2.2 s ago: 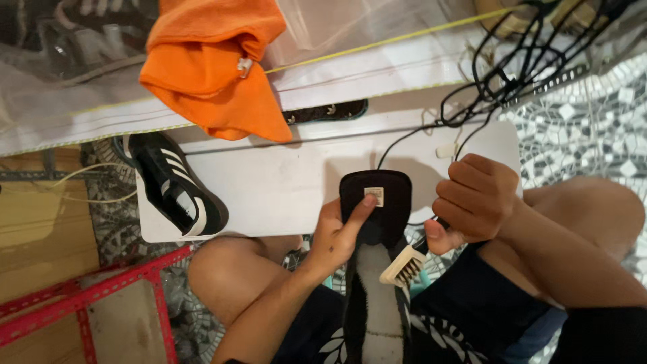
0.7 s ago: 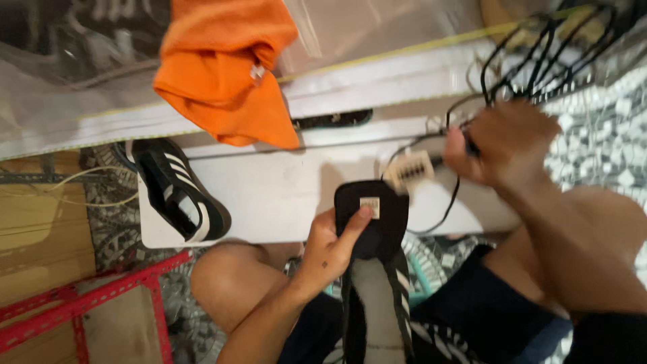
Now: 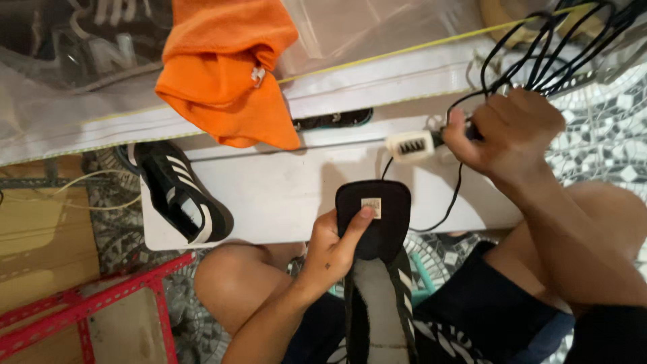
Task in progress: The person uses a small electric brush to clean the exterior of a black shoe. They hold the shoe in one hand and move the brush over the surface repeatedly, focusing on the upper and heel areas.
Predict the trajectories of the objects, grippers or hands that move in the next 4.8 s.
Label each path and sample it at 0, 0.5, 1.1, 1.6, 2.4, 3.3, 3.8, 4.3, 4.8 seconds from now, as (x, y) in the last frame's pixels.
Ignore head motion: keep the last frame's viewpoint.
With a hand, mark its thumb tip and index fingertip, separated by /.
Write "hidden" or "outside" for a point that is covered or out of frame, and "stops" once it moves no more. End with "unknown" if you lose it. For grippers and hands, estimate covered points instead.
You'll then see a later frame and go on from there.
black sneaker with white stripes: (376, 267) (377, 269) (388, 278) (386, 276) (382, 274) (380, 273) (381, 279) stops
white-headed brush with dark handle: (430, 141) (421, 198) (391, 180) (418, 194) (421, 196) (428, 177) (453, 198) (430, 236) (413, 249)
left hand: (366, 211)/(376, 214) (374, 212)/(375, 232) (389, 231)/(380, 245) (379, 237)/(370, 250) (377, 229)/(370, 243) (371, 227)/(372, 243) (374, 231)/(361, 256) (373, 228)/(360, 253) (371, 228)/(366, 247)
right hand: (450, 125)/(483, 149) (435, 163)/(461, 183) (411, 144)/(433, 174) (428, 145)/(456, 172) (436, 147)/(466, 170) (451, 143)/(477, 165) (479, 154)/(491, 170) (457, 182)/(472, 201) (436, 199)/(451, 203)

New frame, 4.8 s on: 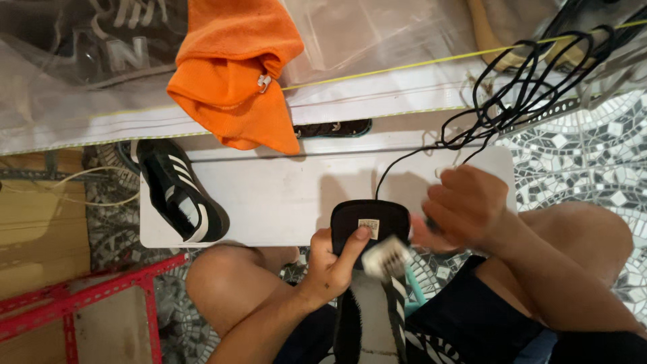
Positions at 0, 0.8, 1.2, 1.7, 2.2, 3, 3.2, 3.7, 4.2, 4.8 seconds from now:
white-headed brush with dark handle: (401, 251) (398, 237) (381, 243) (407, 163) (415, 218) (420, 176) (412, 203) (434, 223) (406, 244) (387, 208)
left hand: (361, 228)/(356, 248) (365, 233)/(365, 246) (387, 252)/(380, 247) (387, 237)/(370, 258) (384, 242)/(372, 254) (369, 237)/(345, 262) (371, 236)/(351, 260) (367, 234)/(355, 256) (362, 231)/(358, 252) (376, 223)/(370, 246)
right hand: (425, 203)/(440, 207) (416, 187)/(442, 202) (392, 196)/(426, 209) (413, 152)/(443, 172) (440, 167)/(464, 193) (448, 147)/(467, 173) (438, 162)/(457, 183) (462, 179)/(482, 188) (432, 209)/(459, 218) (388, 223)/(378, 193)

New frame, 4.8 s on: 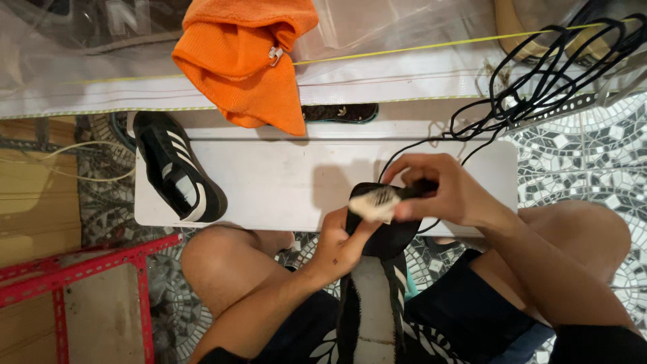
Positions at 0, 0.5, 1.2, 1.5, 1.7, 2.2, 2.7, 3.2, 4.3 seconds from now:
black sneaker with white stripes: (375, 268) (380, 275) (407, 278) (395, 261) (418, 265) (400, 235) (397, 253) (395, 255) (413, 270)
white-headed brush with dark handle: (394, 196) (419, 159) (487, 164) (540, 118) (536, 119) (483, 112) (429, 145) (491, 191) (481, 167)
left hand: (382, 210)/(374, 233) (396, 226)/(388, 232) (404, 279)/(419, 212) (348, 216)/(355, 210) (367, 237)/(376, 225) (398, 198)/(422, 217) (387, 233)/(388, 225) (393, 232)/(397, 223) (407, 258)/(409, 251)
right hand: (395, 210)/(385, 180) (389, 199)/(394, 204) (435, 216)/(444, 221) (458, 179)/(458, 184) (458, 170)/(458, 175) (452, 135)/(460, 135) (422, 169)/(430, 152) (496, 169)/(498, 164) (472, 137)/(515, 155)

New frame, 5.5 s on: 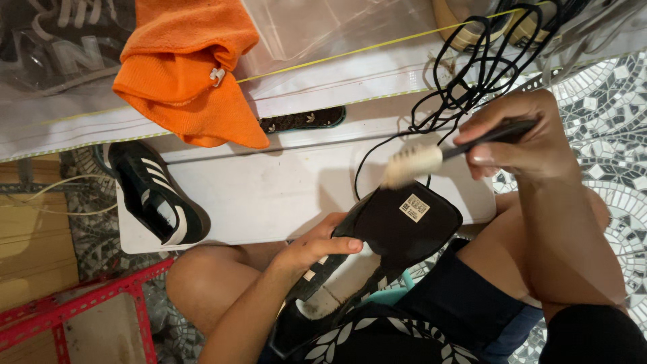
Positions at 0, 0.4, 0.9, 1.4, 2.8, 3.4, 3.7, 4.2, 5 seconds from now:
black sneaker with white stripes: (362, 265) (369, 262) (363, 259) (364, 250) (369, 264) (370, 257) (371, 251) (366, 252) (375, 243)
white-headed brush with dark handle: (447, 153) (453, 155) (439, 145) (445, 129) (417, 209) (417, 190) (413, 152) (381, 208) (415, 139)
left hand: (359, 245)/(369, 230) (364, 248)/(369, 243) (357, 242)/(361, 226) (357, 235)/(362, 231) (375, 250)/(365, 249) (374, 246)/(367, 244) (382, 231)/(377, 231) (377, 236)/(375, 226) (379, 221)/(377, 218)
right hand: (471, 155)/(464, 139) (461, 143)/(448, 149) (450, 153)/(439, 151) (469, 127)/(460, 122) (400, 162)/(425, 170) (411, 142)/(442, 157) (407, 131)/(444, 144) (382, 173)/(411, 175) (416, 119)/(444, 135)

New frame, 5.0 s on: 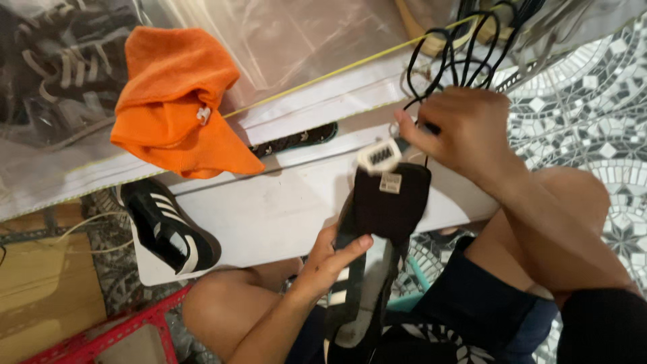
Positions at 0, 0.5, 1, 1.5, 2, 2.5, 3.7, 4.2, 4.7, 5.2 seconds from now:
black sneaker with white stripes: (371, 253) (377, 259) (373, 266) (376, 286) (371, 290) (377, 278) (376, 281) (366, 241) (348, 253) (351, 248)
white-headed brush with dark handle: (397, 148) (400, 191) (410, 181) (411, 223) (398, 253) (384, 178) (395, 233) (407, 171) (359, 237) (350, 219)
left hand: (372, 231)/(371, 228) (378, 253)/(368, 250) (372, 251)/(358, 254) (386, 279)/(381, 274) (385, 268)/(385, 261) (388, 266)/(384, 263) (389, 268)/(387, 257) (360, 227)/(359, 212) (352, 242)/(342, 208) (331, 220)/(336, 216)
right hand: (395, 130)/(425, 141) (386, 159)/(422, 165) (394, 151)/(426, 160) (384, 195)/(415, 191) (371, 220)/(408, 209) (376, 178)/(406, 167) (375, 196)/(403, 192) (403, 131)/(421, 172) (350, 189)/(374, 215) (351, 176)/(381, 197)

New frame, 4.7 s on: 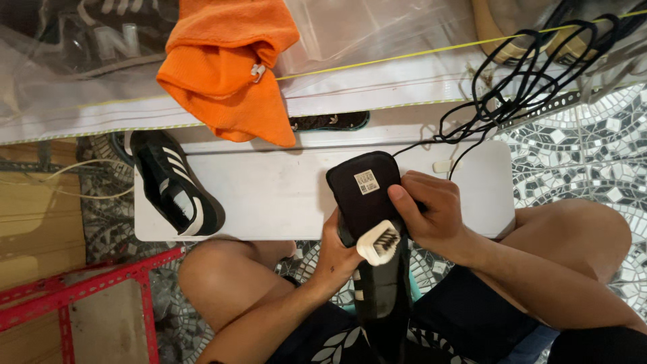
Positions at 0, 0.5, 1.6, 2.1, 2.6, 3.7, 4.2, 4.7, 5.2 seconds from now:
black sneaker with white stripes: (375, 248) (371, 243) (373, 241) (381, 247) (381, 245) (386, 249) (395, 252) (392, 251) (384, 251)
white-headed brush with dark handle: (391, 234) (384, 214) (404, 214) (450, 145) (452, 188) (465, 186) (421, 182) (469, 134) (452, 218)
left hand: (381, 237)/(373, 201) (357, 211)/(360, 208) (354, 206)/(363, 208) (362, 211)/(375, 206) (354, 204)/(378, 209) (372, 218)/(375, 202) (386, 228)/(384, 220) (378, 220)/(380, 215) (369, 222)/(370, 223)
right hand: (392, 183)/(410, 214) (395, 169)/(421, 197) (433, 157)/(454, 191) (467, 115)/(488, 147) (471, 140)/(484, 169) (492, 136)/(509, 176) (438, 144)/(460, 167) (486, 98)/(507, 138) (477, 161)/(483, 180)

